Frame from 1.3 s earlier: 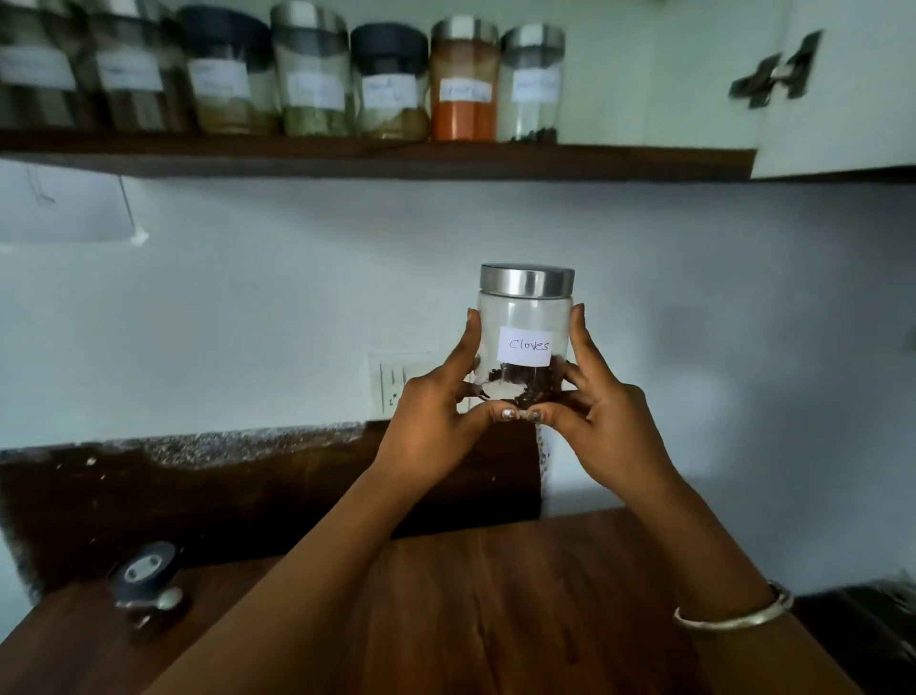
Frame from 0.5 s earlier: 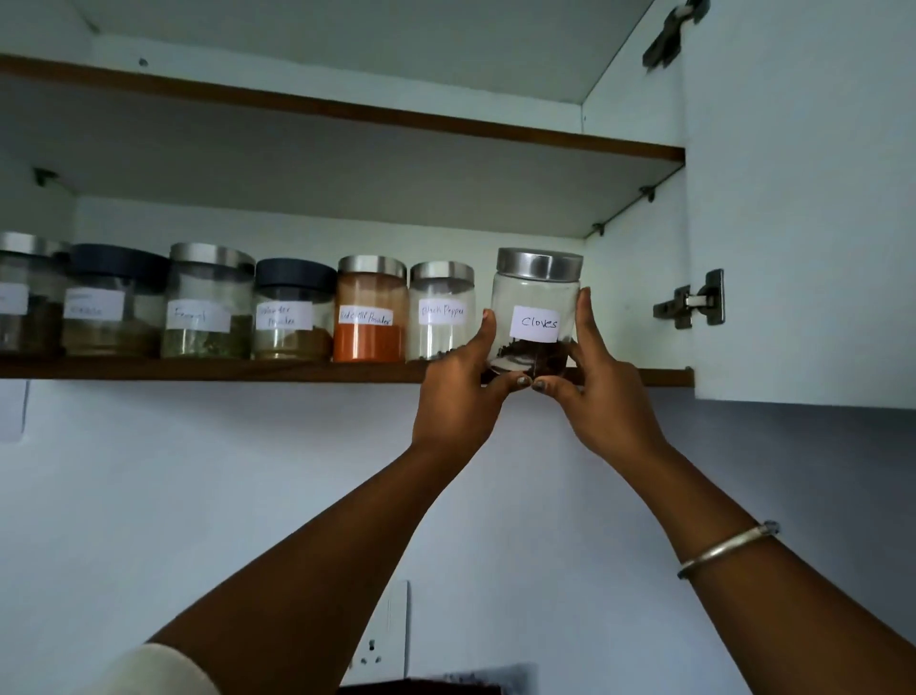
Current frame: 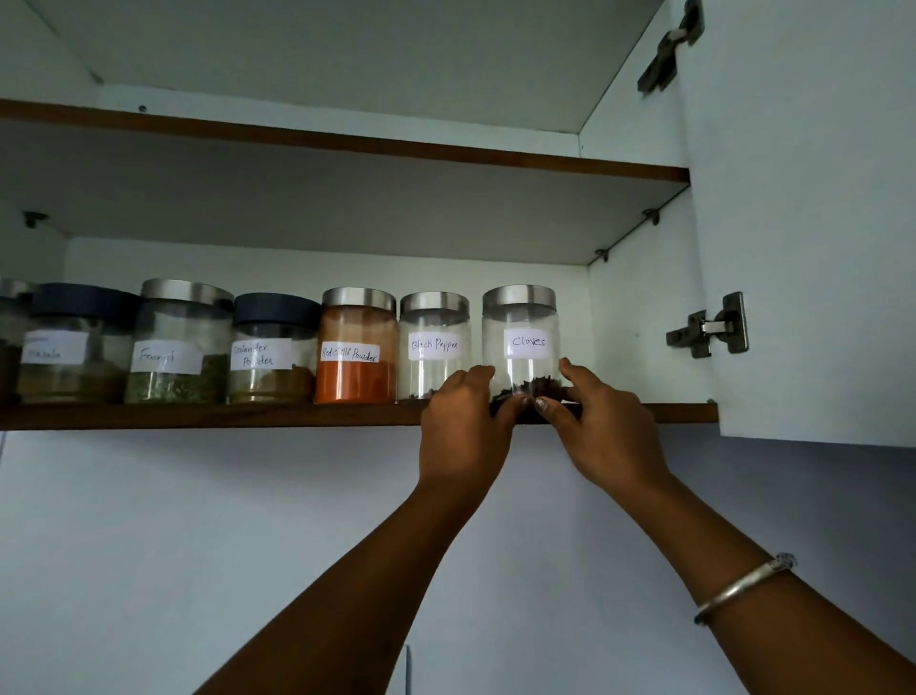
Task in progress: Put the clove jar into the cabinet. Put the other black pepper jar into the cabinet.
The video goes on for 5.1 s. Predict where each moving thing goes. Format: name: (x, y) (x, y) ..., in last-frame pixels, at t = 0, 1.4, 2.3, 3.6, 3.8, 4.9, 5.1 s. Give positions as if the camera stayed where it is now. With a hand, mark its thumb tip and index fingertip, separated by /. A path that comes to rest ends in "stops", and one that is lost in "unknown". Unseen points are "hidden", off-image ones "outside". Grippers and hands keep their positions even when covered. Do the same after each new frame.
left hand: (522, 385)/(492, 361) outside outside outside outside outside outside
right hand: (537, 394)/(559, 352) outside outside outside outside outside outside

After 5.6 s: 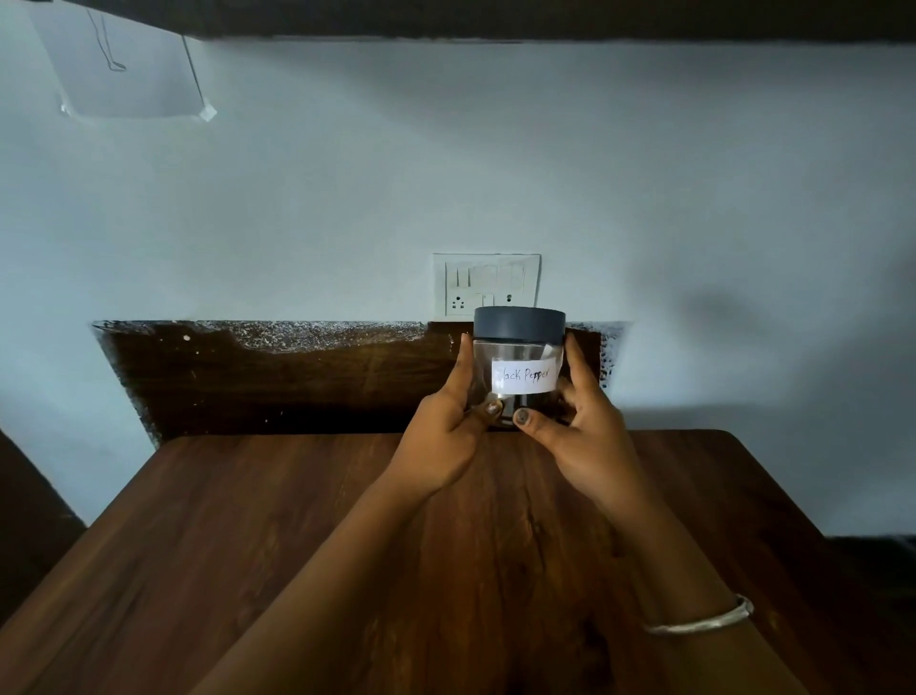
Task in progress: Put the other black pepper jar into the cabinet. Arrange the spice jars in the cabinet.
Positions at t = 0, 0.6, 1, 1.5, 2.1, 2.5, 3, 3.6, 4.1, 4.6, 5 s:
black pepper jar with dark lid: (518, 367) (668, 233) outside outside outside outside stops
left hand: (492, 408)/(463, 331) (660, 280)/(661, 176) (840, 56)/outside outside (863, 31)/outside (861, 46)/outside (699, 79)/outside (265, 37)/outside outside outside outside
right hand: (509, 416)/(570, 331) (667, 281)/(749, 196) (843, 61)/outside outside outside outside (677, 26)/outside (236, 19)/outside outside outside outside

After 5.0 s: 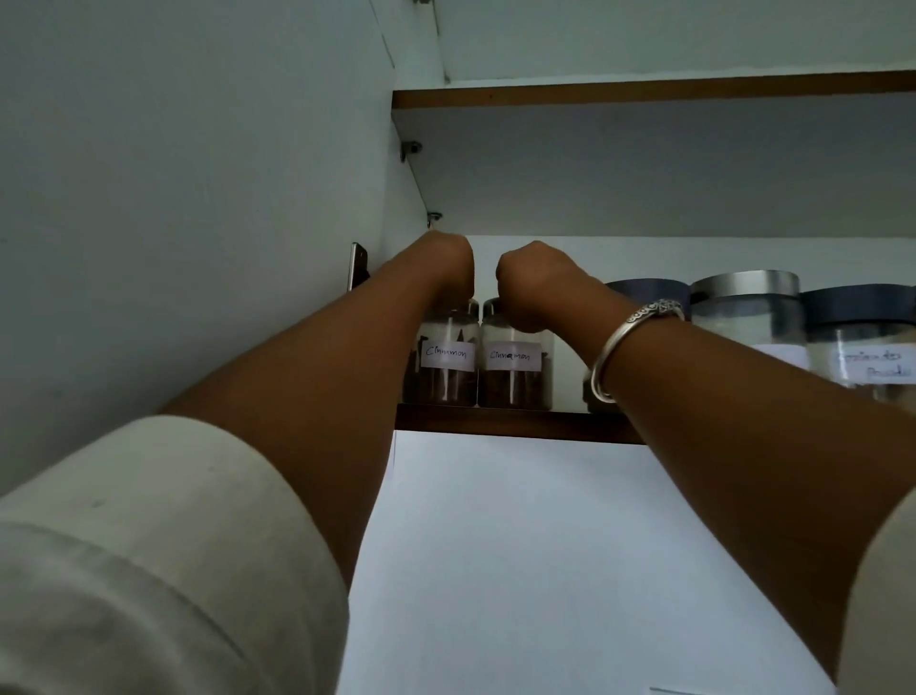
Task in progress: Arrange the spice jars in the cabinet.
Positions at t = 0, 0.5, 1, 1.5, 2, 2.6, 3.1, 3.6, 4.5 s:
cinnamon jar with steel lid: (448, 355) (454, 363) (462, 367) (467, 369) (458, 353) stops
garam masala jar with dark lid: (644, 298) (644, 298) (644, 298) (644, 298) (644, 298) (637, 351) (615, 357) (578, 368) (576, 369)
fennel jar with steel lid: (749, 318) (749, 318) (749, 318) (749, 318) (749, 318) (748, 353) (710, 357) (660, 367) (632, 368)
left hand: (451, 290)/(454, 290) (465, 317)/(449, 315) (454, 336)/(450, 329) (460, 349)/(466, 330) (477, 335)/(473, 312) (667, 306)/(671, 271) (633, 301)/(647, 280) (583, 326)/(607, 306) (572, 348)/(591, 311)
right hand: (513, 299)/(523, 297) (495, 322)/(508, 315) (503, 338)/(500, 324) (501, 354)/(501, 343) (495, 352)/(489, 300) (744, 287)/(730, 251) (750, 306)/(728, 297) (670, 323)/(678, 321) (657, 349)/(658, 348)

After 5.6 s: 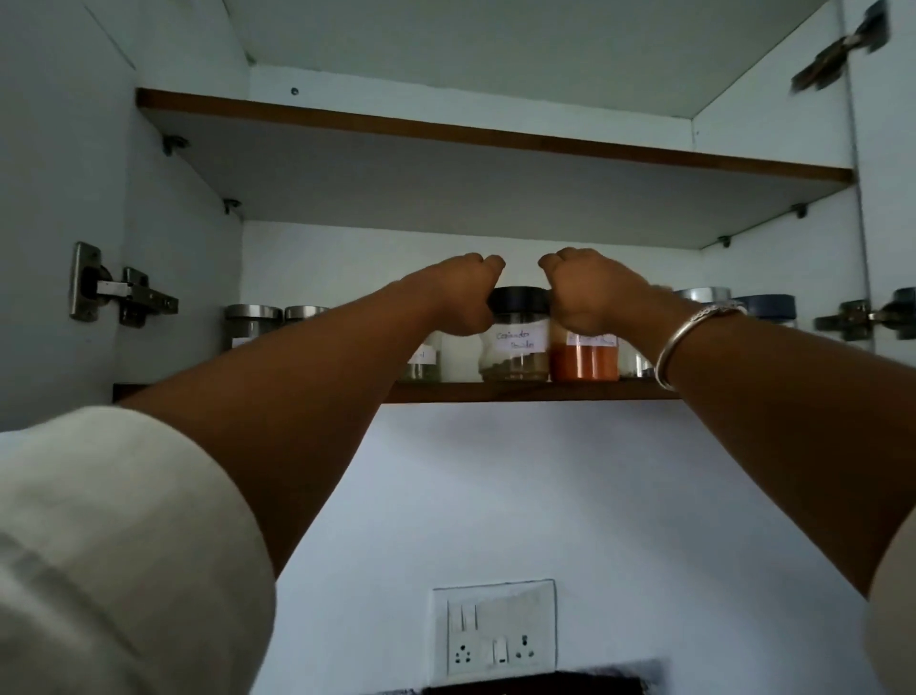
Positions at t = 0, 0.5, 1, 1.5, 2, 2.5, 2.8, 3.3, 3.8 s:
cloves jar with steel lid: (706, 297) (706, 297) (706, 297) (706, 297) (706, 297) (706, 297) (706, 297) (706, 297) (718, 336)
coriander powder jar with dark lid: (515, 335) (573, 345) (548, 346) (506, 353) (499, 358) (573, 347) stops
red chilli powder jar with steel lid: (584, 341) (563, 333) (540, 341) (517, 345) (511, 342) (511, 351) (516, 360) stops
black pepper jar with steel lid: (638, 361) (638, 361) (638, 361) (638, 361) (638, 361) (638, 361) (638, 361) (638, 361) (653, 340)
left hand: (493, 313)/(499, 261) (520, 313)/(543, 281) (498, 314)/(514, 288) (478, 321)/(492, 305) (474, 329)/(482, 310) (496, 338)/(497, 316) (519, 359)/(520, 317) (653, 330)/(645, 266) (657, 315)/(671, 275)
right hand: (545, 303)/(545, 265) (601, 305)/(579, 281) (568, 318)/(561, 308) (531, 324)/(529, 312) (530, 337)/(528, 332) (526, 340)/(515, 313) (537, 340)/(525, 308) (676, 296)/(671, 266) (725, 309)/(701, 293)

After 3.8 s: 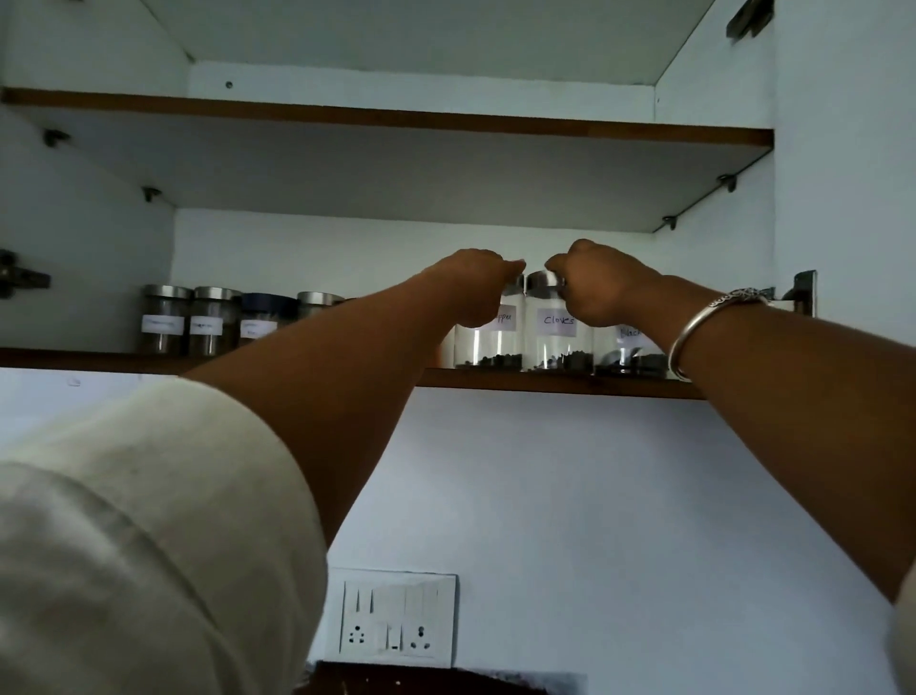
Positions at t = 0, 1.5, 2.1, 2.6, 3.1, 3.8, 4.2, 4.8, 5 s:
cloves jar with steel lid: (558, 324) (511, 343) stops
black pepper jar with dark lid: (630, 350) (630, 350) (630, 350) (630, 350) (631, 330) (586, 340) (574, 344) (565, 343) (564, 337)
black pepper jar with steel lid: (490, 327) (469, 335) (469, 338) (466, 327) stops
left hand: (486, 299)/(516, 257) (467, 310)/(481, 302) (465, 322)/(485, 306) (486, 312)/(493, 299) (506, 343)/(493, 362) (499, 359)/(486, 382) (499, 356)/(487, 382) (501, 355)/(487, 381) (508, 346)/(491, 375)
right hand: (569, 294)/(555, 277) (519, 312)/(532, 317) (531, 327)/(519, 314) (517, 327)/(506, 296) (591, 262)/(609, 263) (602, 320)/(591, 308) (587, 322)/(581, 317) (575, 324)/(563, 309) (535, 316)/(527, 277)

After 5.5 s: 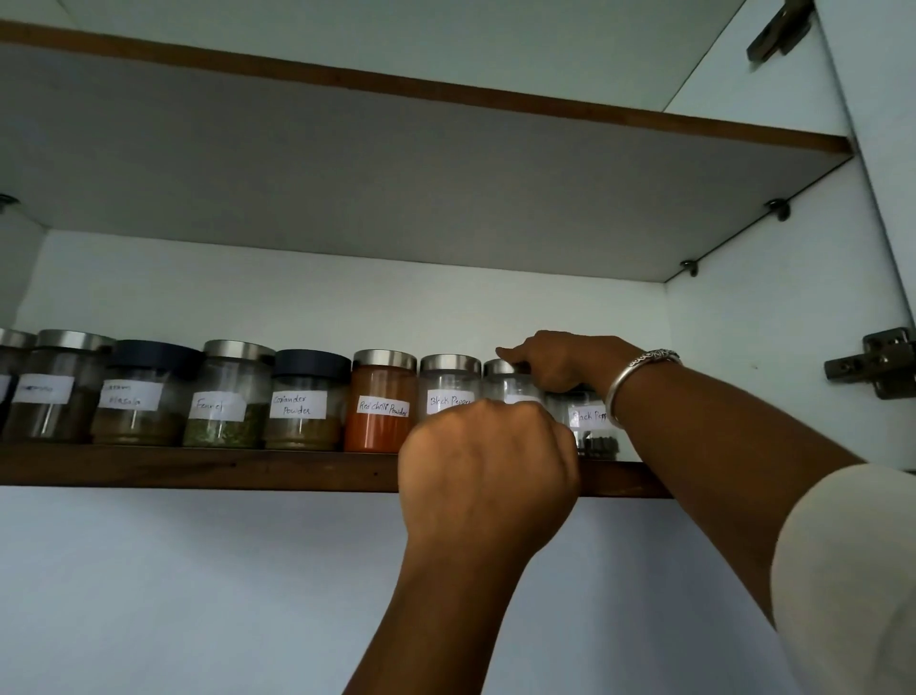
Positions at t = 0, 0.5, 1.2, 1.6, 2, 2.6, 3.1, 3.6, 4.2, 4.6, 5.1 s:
left hand: (538, 422)/(510, 469) (536, 442)/(508, 475) (544, 401)/(518, 448) (524, 452)/(503, 452) outside/(259, 514) outside outside outside outside/(19, 304) outside/(11, 333) outside/(28, 327)
right hand: (536, 368)/(499, 341) (535, 374)/(484, 358) (509, 432)/(499, 452) (518, 437)/(523, 465) (378, 638)/(431, 449) outside outside/(26, 430) (57, 407)/(84, 377) (39, 355)/(57, 315) (47, 356)/(60, 340) (42, 368)/(63, 336)

